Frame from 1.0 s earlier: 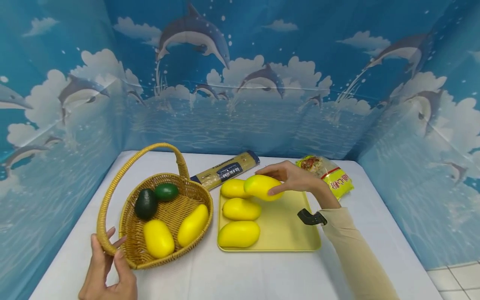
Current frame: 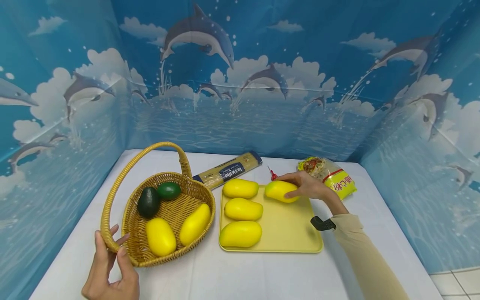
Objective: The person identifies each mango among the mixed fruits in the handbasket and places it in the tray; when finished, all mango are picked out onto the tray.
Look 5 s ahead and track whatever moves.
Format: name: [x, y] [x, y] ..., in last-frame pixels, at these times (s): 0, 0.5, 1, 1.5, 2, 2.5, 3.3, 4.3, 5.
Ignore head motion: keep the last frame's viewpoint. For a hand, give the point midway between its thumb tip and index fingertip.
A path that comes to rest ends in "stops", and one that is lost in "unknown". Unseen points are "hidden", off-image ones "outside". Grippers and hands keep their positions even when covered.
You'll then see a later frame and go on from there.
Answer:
right hand: [287, 187] [285, 186] [287, 186] [287, 178] [263, 177] [218, 198] [158, 219] [158, 236] [161, 235]

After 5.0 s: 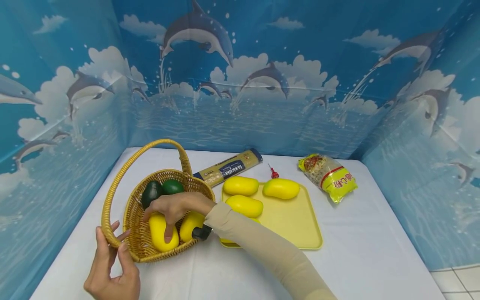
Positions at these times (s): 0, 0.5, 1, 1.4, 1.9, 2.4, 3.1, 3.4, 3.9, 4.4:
yellow mango: [163, 233] [166, 229] [171, 221] [177, 212] [202, 196] [247, 192] [283, 202] stops
right hand: [161, 232] [163, 222] [175, 214] [184, 207] [214, 193] [259, 187] [295, 198] stops

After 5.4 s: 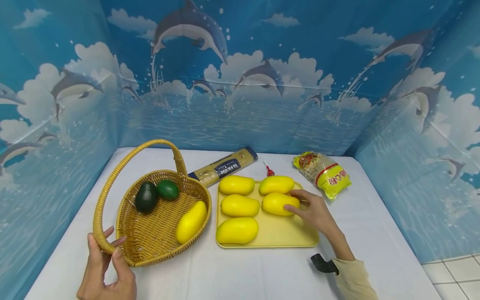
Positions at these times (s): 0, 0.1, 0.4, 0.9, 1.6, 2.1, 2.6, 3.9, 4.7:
right hand: [295, 199] [296, 198] [296, 184] [243, 181] [172, 215] [160, 217] [169, 219] [186, 224] [188, 217]

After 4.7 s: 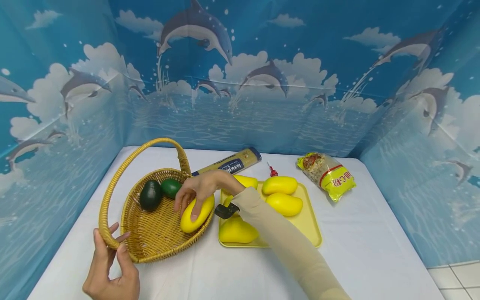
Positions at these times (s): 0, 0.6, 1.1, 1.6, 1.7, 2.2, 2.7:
yellow mango: [197, 212] [209, 212] [246, 215] [278, 218] [281, 220] [285, 228] [284, 230]
right hand: [191, 215] [208, 216] [246, 218] [278, 220] [281, 222] [285, 230] [284, 232]

